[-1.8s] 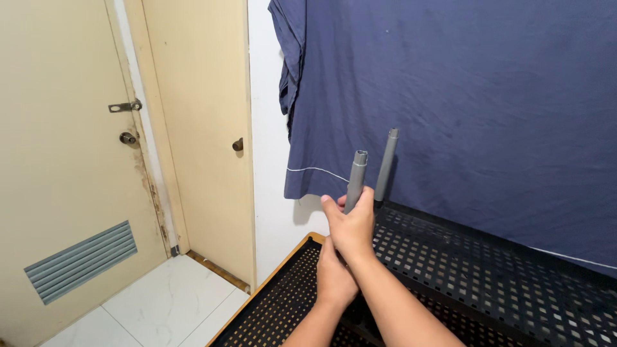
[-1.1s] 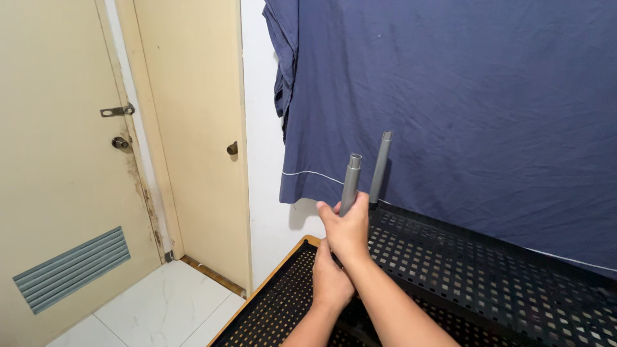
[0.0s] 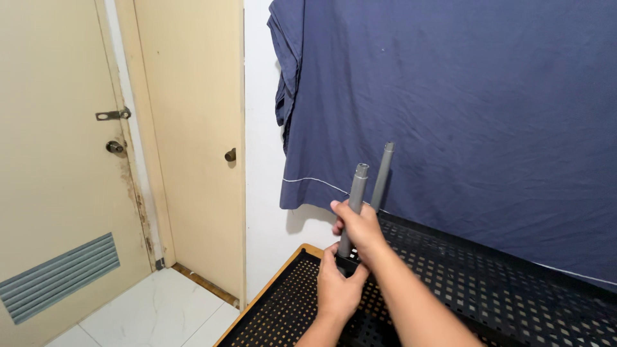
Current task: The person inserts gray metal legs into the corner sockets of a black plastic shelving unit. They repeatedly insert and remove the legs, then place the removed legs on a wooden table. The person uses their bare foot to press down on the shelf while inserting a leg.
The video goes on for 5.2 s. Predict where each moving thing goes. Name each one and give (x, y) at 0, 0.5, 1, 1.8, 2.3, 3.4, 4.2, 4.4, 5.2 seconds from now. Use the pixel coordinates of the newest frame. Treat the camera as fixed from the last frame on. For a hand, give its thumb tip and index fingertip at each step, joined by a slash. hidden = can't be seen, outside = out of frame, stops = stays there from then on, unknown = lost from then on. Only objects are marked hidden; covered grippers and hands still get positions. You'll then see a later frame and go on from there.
right hand: (336, 201)/(344, 210) (333, 205)/(344, 208) (328, 212)/(348, 206) (331, 210)/(347, 213) (331, 215)/(347, 210) (335, 215)/(344, 216) (337, 216)/(344, 220) (334, 223)/(345, 222) (334, 204)/(345, 203)

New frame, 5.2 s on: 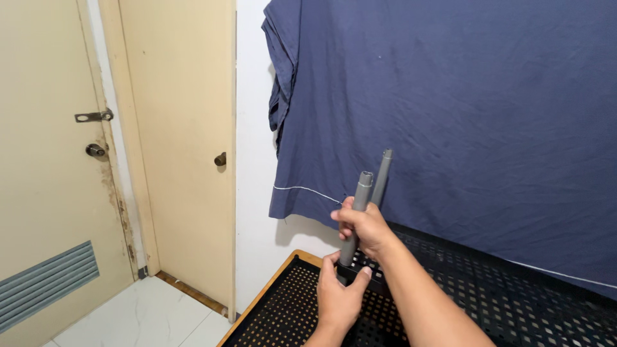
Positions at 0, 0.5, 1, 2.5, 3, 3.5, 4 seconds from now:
gray tubular shelf leg: (356, 219) (357, 218) (357, 217) (399, 205) (430, 249) (504, 291) (564, 317)
left hand: (368, 269)/(344, 254) (370, 271)/(347, 257) (370, 275)/(346, 254) (361, 264)/(327, 241) (378, 255)/(376, 243) (444, 276)/(438, 256) (498, 302)/(486, 279)
right hand: (334, 211)/(345, 211) (335, 204)/(346, 206) (329, 212)/(354, 209) (406, 177)/(400, 194) (474, 243)/(451, 243) (603, 323)/(576, 305) outside

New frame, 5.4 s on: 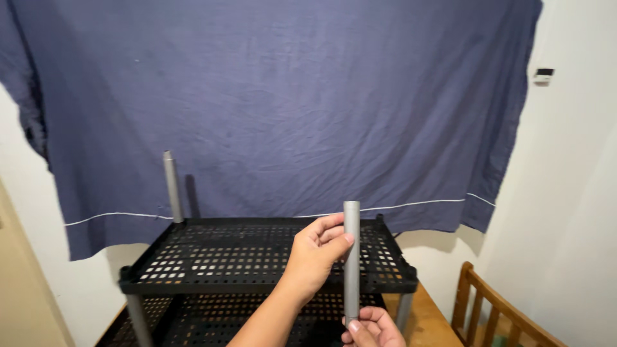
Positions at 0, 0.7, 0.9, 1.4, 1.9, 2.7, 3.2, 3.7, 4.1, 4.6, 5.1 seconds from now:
gray tubular shelf leg: (352, 265) (419, 292) (433, 301) (431, 293) (461, 302) (440, 314) outside outside outside outside outside
left hand: (348, 237)/(348, 217) (430, 288)/(430, 261) (442, 301)/(446, 277) (436, 261)/(434, 245) (462, 265)/(471, 262) (453, 329)/(444, 312) outside outside outside outside (424, 345)/(417, 321)
right hand: (353, 324)/(359, 317) (404, 322)/(413, 306) (414, 328)/(424, 306) outside/(435, 337) outside outside outside outside outside outside (437, 326)/(433, 319)

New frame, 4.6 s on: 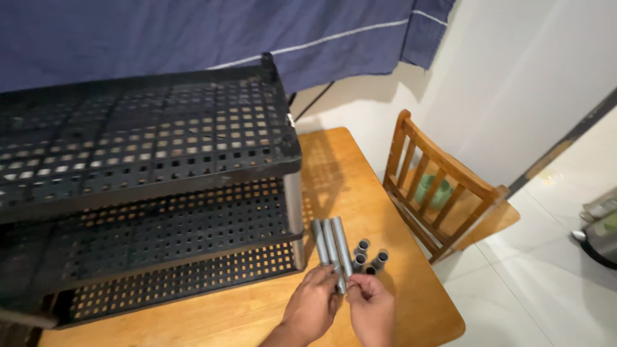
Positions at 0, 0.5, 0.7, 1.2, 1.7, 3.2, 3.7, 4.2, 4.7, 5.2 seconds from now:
left hand: (333, 298)/(336, 275) (318, 287)/(312, 252) (266, 264)/(256, 211) outside unknown
right hand: (351, 282)/(350, 279) (349, 238)/(346, 229) (361, 195)/(351, 175) (205, 173)/(200, 129) outside outside outside outside outside outside

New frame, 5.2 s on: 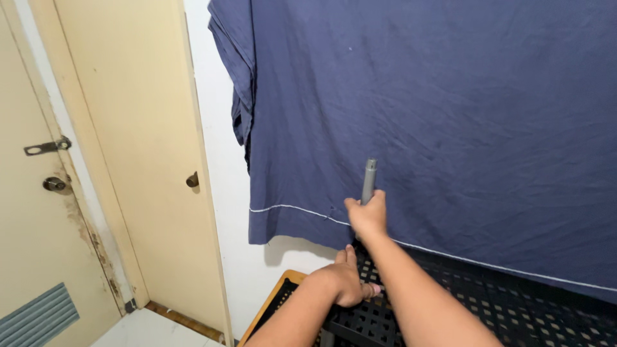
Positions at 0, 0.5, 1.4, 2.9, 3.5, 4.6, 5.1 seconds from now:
right hand: (348, 199)/(365, 197) (349, 205)/(357, 206) (348, 210)/(355, 211) (349, 206)/(358, 205) (350, 207)/(358, 207) (339, 208)/(375, 198) (345, 201)/(361, 199)

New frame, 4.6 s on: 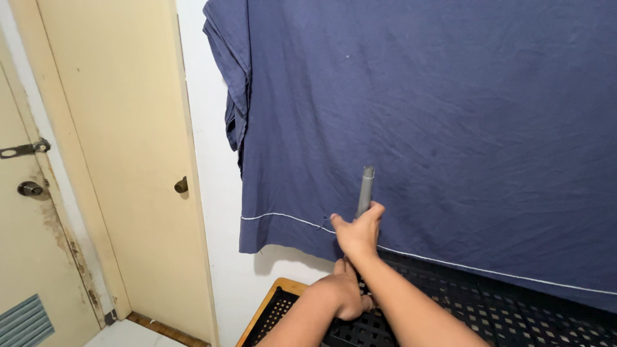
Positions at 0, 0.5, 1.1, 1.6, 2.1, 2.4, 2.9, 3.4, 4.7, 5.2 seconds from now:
gray tubular shelf leg: (363, 206) (362, 207) (364, 210) (362, 208) (365, 209) (366, 208) (365, 210) (368, 211) (382, 197) (404, 234)
left hand: (377, 304)/(347, 254) (379, 300)/(344, 253) (380, 302)/(346, 256) (379, 303)/(347, 253) (380, 303)/(346, 258) (382, 305)/(347, 256) (381, 304)/(346, 258) (383, 307)/(349, 261) (379, 309)/(340, 258) (352, 250)/(353, 240)
right hand: (335, 214)/(372, 204) (341, 207)/(357, 205) (339, 202)/(357, 213) (334, 215)/(360, 212) (346, 207)/(368, 204) (346, 209)/(359, 214) (346, 214)/(365, 213) (348, 222)/(354, 220) (370, 192)/(360, 205) (400, 226)/(390, 240)

